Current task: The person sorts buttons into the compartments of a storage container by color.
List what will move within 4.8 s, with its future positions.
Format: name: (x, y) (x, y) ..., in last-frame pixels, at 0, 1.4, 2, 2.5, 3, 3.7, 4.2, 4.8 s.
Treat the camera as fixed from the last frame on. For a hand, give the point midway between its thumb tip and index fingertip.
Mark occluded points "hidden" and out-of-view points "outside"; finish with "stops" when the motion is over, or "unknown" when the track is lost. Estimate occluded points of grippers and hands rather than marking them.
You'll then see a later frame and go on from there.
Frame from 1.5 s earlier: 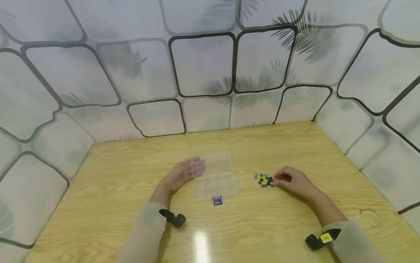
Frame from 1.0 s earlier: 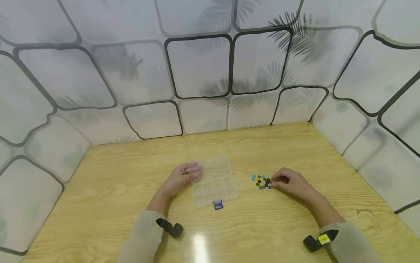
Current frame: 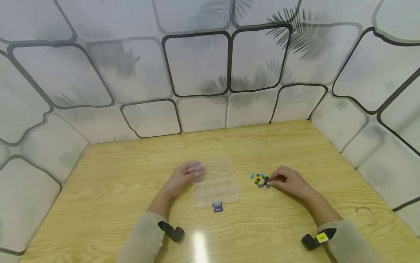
small gray button: (270, 181) (269, 181) (265, 182) (254, 184) (238, 181) (213, 188) (212, 192) (212, 192)
right hand: (269, 182) (270, 180) (265, 181) (255, 184) (239, 182) (215, 187) (214, 187) (237, 181)

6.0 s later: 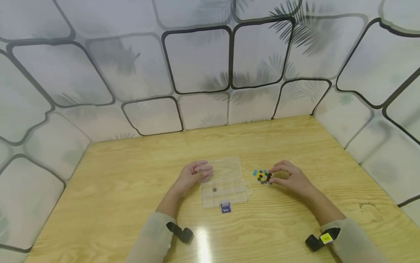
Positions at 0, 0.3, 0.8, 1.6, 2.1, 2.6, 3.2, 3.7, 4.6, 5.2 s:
small white button: hidden hidden (269, 182) (268, 183) (268, 182) (268, 182) (265, 180) (255, 180) (223, 181) (217, 185)
right hand: (269, 177) (271, 180) (271, 183) (270, 183) (270, 184) (270, 183) (267, 181) (256, 180) (223, 181) (218, 185)

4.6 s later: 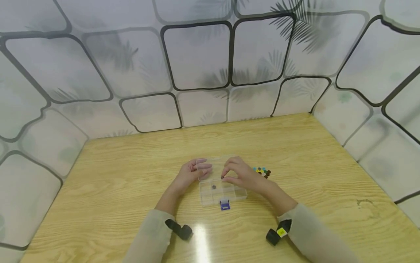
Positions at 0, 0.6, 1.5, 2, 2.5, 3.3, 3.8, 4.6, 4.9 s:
small white button: (222, 179) (216, 183) (215, 192) stops
small white button: hidden hidden hidden hidden hidden (266, 181) (265, 181) (267, 191) (265, 190)
right hand: (223, 179) (217, 183) (226, 180) (247, 176) (264, 177) (268, 182) (265, 182) (268, 189) (265, 189)

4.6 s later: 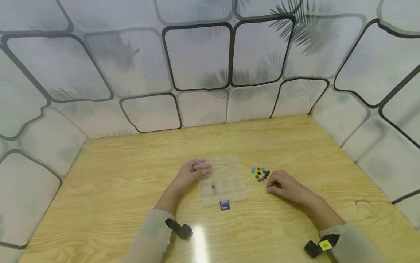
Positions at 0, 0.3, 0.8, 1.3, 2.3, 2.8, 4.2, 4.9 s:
small white button: (266, 191) (264, 190) (257, 189) (250, 188) (218, 188) (215, 190) (215, 195) (215, 195)
right hand: (267, 189) (264, 189) (258, 189) (251, 188) (219, 187) (217, 191) (250, 177) (266, 173)

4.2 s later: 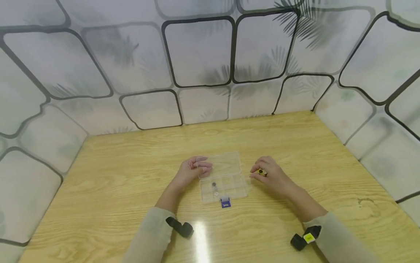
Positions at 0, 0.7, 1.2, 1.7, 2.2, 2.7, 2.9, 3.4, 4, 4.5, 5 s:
small gray button: (264, 178) (264, 178) (264, 177) (264, 177) (264, 178) (260, 175) (257, 173) (241, 174) (218, 178) (217, 181) (218, 186)
right hand: (251, 175) (268, 172) (265, 178) (265, 179) (264, 178) (261, 176) (257, 174) (242, 174) (220, 178) (218, 180) (222, 179)

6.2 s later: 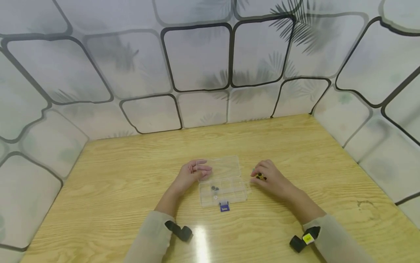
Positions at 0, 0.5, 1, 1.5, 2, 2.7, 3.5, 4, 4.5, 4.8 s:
small gray button: (260, 181) (260, 181) (260, 181) (259, 182) (258, 182) (250, 176) (222, 180) (216, 184) (213, 189) (213, 189)
right hand: (251, 178) (261, 181) (261, 183) (259, 182) (259, 184) (251, 178) (223, 179) (217, 183) (220, 182) (231, 179)

